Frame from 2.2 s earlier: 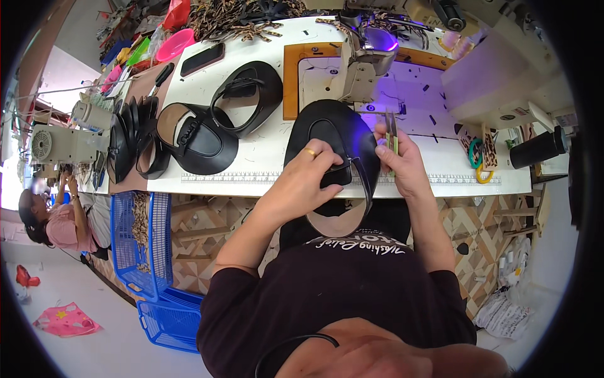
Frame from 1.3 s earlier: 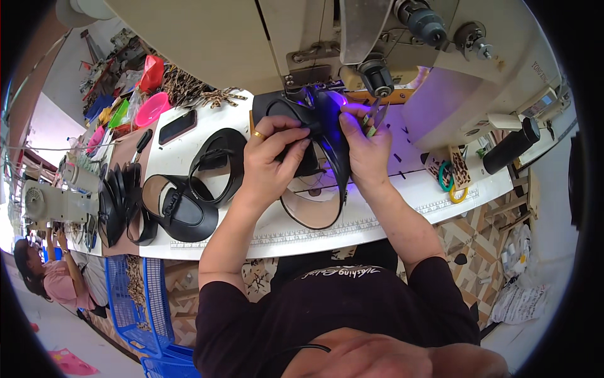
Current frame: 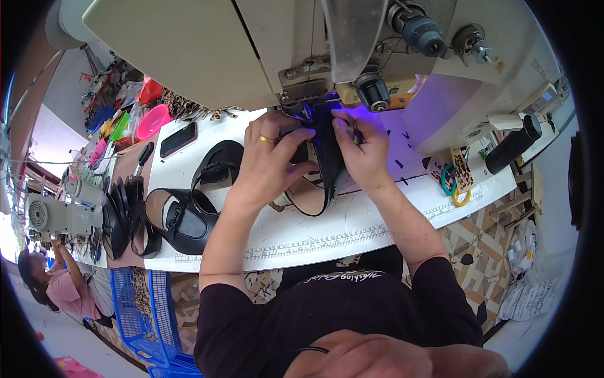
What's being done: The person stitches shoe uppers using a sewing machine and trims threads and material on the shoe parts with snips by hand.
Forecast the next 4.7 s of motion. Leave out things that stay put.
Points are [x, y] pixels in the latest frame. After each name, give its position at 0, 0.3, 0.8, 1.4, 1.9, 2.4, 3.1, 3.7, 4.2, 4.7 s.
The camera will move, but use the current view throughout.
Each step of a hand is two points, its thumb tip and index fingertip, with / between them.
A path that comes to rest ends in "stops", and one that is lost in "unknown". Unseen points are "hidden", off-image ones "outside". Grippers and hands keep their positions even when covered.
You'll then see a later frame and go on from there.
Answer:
black leather shoe upper: [321, 151] [320, 156] [323, 152] [327, 141] [330, 141] [332, 142] [333, 141] [340, 141] [344, 145] [348, 148]
green-handled thread snips: [356, 132] [331, 117] [336, 114] [391, 114] [346, 133] [345, 129] [397, 130] [492, 145] [485, 154] [491, 157]
left hand: [305, 153]/[310, 133] [298, 141]/[306, 129] [296, 126]/[306, 121] [297, 120]/[306, 112] [303, 117]/[313, 110] [304, 116]/[312, 111] [303, 113]/[310, 109] [309, 112]/[316, 110] [314, 121]/[324, 117] [317, 126]/[326, 119]
right hand: [340, 119]/[340, 110] [322, 115]/[319, 104] [316, 117]/[315, 104] [382, 106]/[390, 97] [349, 124]/[334, 102] [353, 117]/[333, 97] [398, 121]/[387, 92] [496, 128]/[497, 109] [490, 146]/[492, 121] [496, 144]/[497, 121]

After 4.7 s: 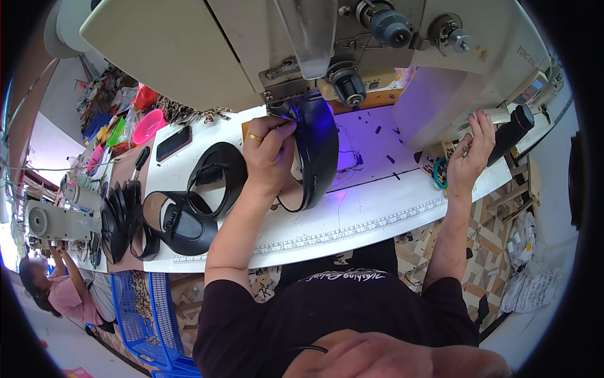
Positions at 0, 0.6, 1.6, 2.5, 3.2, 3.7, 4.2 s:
black leather shoe upper: [314, 151] [308, 154] [303, 159] [206, 265] [224, 265] [248, 244] [260, 237]
green-handled thread snips: [466, 151] [465, 163] [357, 160] [242, 233] [252, 271] [283, 232] [296, 214]
left hand: [286, 132]/[291, 126] [280, 130]/[284, 128] [272, 137]/[275, 134] [199, 243]/[190, 231] [213, 249]/[218, 230] [230, 245]/[225, 235] [255, 236]/[251, 235]
right hand: [472, 138]/[471, 114] [466, 144]/[465, 123] [357, 169]/[365, 143] [241, 241]/[243, 227] [245, 286]/[243, 263] [260, 243]/[256, 223] [274, 227]/[270, 215]

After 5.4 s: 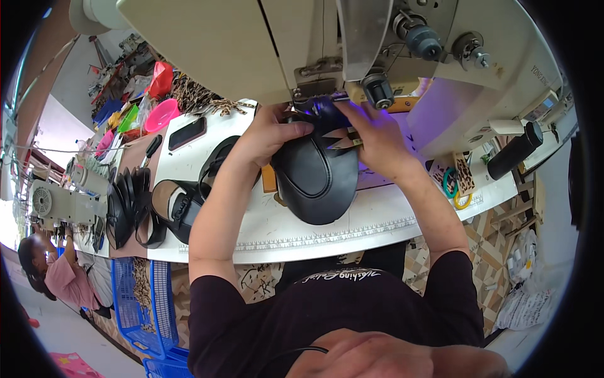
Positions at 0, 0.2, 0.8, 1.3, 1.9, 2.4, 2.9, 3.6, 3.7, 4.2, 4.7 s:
black leather shoe upper: [316, 161] [316, 151] [320, 143] [325, 140] [330, 143] [333, 145] [333, 152] [327, 156] [326, 156] [309, 161] [222, 237]
green-handled thread snips: [343, 140] [347, 131] [350, 124] [395, 123] [498, 147] [487, 157] [488, 159] [497, 158] [496, 158] [459, 173] [261, 219]
left hand: [311, 128]/[311, 100] [317, 117]/[320, 91] [321, 113]/[325, 86] [321, 108]/[327, 89] [324, 108]/[331, 87] [333, 109]/[338, 88] [331, 120]/[330, 87] [321, 122]/[325, 94] [320, 123]/[323, 94] [303, 123]/[306, 93] [210, 219]/[207, 193]
right hand: [346, 135]/[338, 104] [349, 132]/[336, 100] [349, 119]/[339, 100] [399, 118]/[384, 98] [500, 131]/[499, 115] [494, 143]/[495, 125] [492, 146]/[495, 125] [499, 142]/[502, 123] [499, 142]/[501, 123] [448, 158]/[449, 142] [271, 228]/[270, 211]

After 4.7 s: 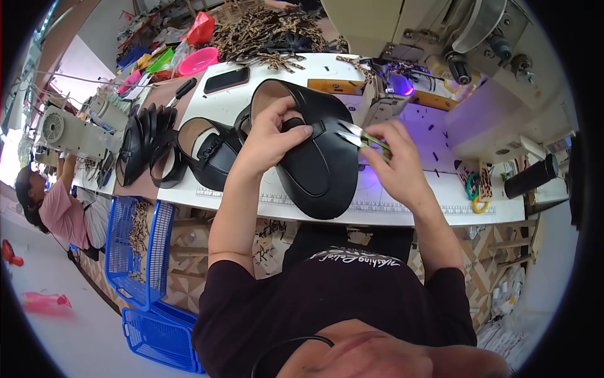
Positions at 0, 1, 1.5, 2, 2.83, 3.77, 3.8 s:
black leather shoe upper: [311, 151] [311, 137] [308, 140] [302, 137] [303, 152] [234, 123] [236, 123]
green-handled thread snips: [363, 139] [327, 195] [335, 166] [353, 154] [430, 251] [240, 168] [239, 168]
left hand: [309, 127]/[305, 103] [309, 173]/[296, 141] [309, 185]/[297, 148] [306, 185]/[292, 146] [292, 179]/[274, 156] [188, 171]/[176, 162] [184, 169]/[174, 160]
right hand: [371, 149]/[375, 132] [332, 192]/[326, 175] [333, 174]/[333, 161] [346, 166]/[348, 148] [410, 277]/[385, 288] [253, 164]/[244, 151] [252, 162]/[244, 149]

